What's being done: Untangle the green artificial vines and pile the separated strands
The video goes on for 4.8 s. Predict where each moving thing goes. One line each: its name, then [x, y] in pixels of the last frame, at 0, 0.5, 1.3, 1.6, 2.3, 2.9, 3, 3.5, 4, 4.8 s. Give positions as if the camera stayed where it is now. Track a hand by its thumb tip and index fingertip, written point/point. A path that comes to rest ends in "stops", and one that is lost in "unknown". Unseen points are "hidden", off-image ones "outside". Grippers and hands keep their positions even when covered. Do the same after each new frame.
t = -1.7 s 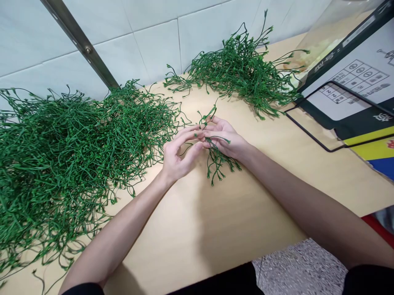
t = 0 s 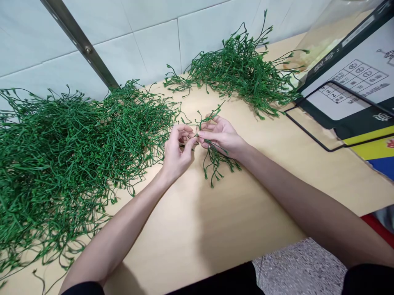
left hand: [195, 138]/[191, 132] [193, 136]/[190, 131] [192, 133]/[193, 132] [191, 133]/[193, 137] [193, 135]/[193, 145] [197, 136]/[203, 139] [196, 135]/[203, 137] [192, 134]/[196, 127] [194, 136]/[194, 135] [193, 135]/[193, 140]

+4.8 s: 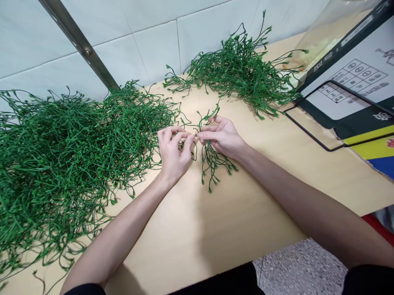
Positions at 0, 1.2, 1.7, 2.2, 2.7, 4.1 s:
small bunch of green artificial vines: [208, 149] [206, 147] [202, 147] [198, 147] [201, 147] [204, 143]
left hand: [193, 136]/[192, 140] [187, 131]/[185, 123] [191, 134]/[195, 131] [192, 135]/[191, 128] [199, 141]/[185, 123] [192, 140]/[180, 120]
right hand: [196, 138]/[210, 120] [197, 131]/[214, 119] [199, 130]/[213, 119] [197, 137]/[209, 119] [202, 128]/[214, 117] [207, 125]/[217, 115]

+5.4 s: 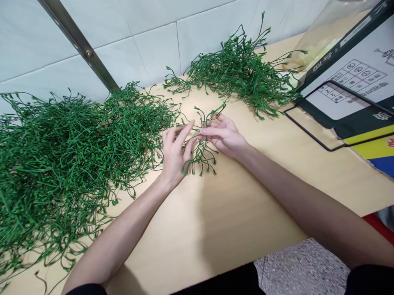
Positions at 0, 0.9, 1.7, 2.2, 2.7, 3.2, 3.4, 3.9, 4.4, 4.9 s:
left hand: [196, 138]/[196, 122] [190, 135]/[193, 136] [197, 136]/[200, 145] [195, 136]/[198, 129] [192, 136]/[191, 135] [194, 137]/[194, 140] [189, 135]/[192, 143] [191, 135]/[182, 119] [199, 138]/[185, 113] [194, 135]/[193, 132]

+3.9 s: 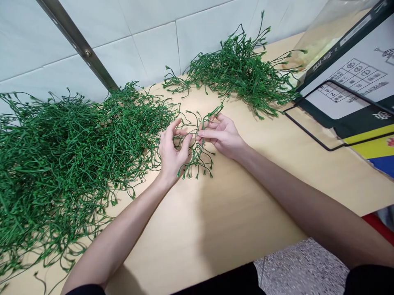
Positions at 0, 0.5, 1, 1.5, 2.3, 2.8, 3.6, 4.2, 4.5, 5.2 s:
left hand: [190, 135]/[181, 118] [199, 138]/[185, 112] [193, 135]/[192, 132] [197, 139]/[187, 119] [201, 147]/[201, 125] [196, 142]/[199, 131] [194, 135]/[179, 126] [194, 134]/[192, 129] [194, 137]/[197, 132] [193, 136]/[192, 136]
right hand: [197, 135]/[210, 121] [197, 137]/[207, 123] [199, 135]/[209, 121] [196, 135]/[208, 123] [195, 136]/[208, 123] [194, 135]/[208, 122] [193, 140]/[207, 124] [194, 143]/[206, 124] [195, 140]/[208, 123] [199, 136]/[214, 120]

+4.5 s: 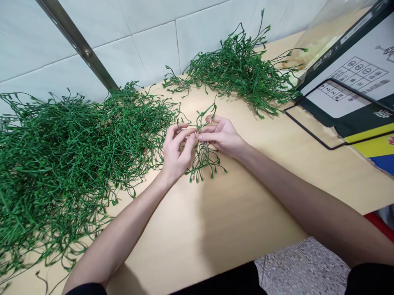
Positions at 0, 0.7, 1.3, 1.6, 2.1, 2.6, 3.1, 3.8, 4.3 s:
left hand: [194, 136]/[198, 132] [193, 135]/[192, 135] [206, 142]/[200, 137] [202, 139]/[199, 140] [193, 134]/[192, 134] [190, 132]/[192, 132] [191, 135]/[178, 112] [193, 136]/[187, 128] [188, 137]/[186, 135]
right hand: [195, 140]/[208, 123] [199, 135]/[214, 120] [199, 132]/[215, 119] [199, 131]/[214, 119] [199, 131]/[212, 119] [196, 133]/[208, 122] [195, 134]/[208, 122] [194, 134]/[209, 122] [193, 137]/[206, 124]

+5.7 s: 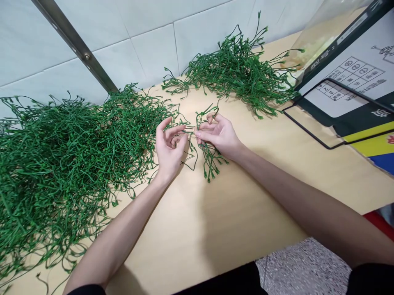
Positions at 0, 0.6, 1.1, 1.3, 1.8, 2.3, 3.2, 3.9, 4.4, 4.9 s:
small bunch of green artificial vines: [206, 148] [207, 148] [205, 149] [204, 149] [205, 144] [203, 144] [204, 143] [198, 143] [194, 144] [197, 145]
left hand: [190, 135]/[173, 120] [190, 135]/[183, 130] [192, 137]/[181, 132] [194, 136]/[184, 133] [182, 131]/[179, 124] [201, 143]/[198, 130] [201, 141]/[200, 133] [196, 136]/[190, 134] stops
right hand: [194, 135]/[209, 122] [193, 135]/[209, 122] [191, 136]/[207, 124] [190, 135]/[210, 124] [199, 128]/[215, 118] [199, 129]/[217, 116] [199, 129]/[214, 117] [201, 127]/[213, 117] [195, 138]/[209, 120] [196, 141]/[207, 120]

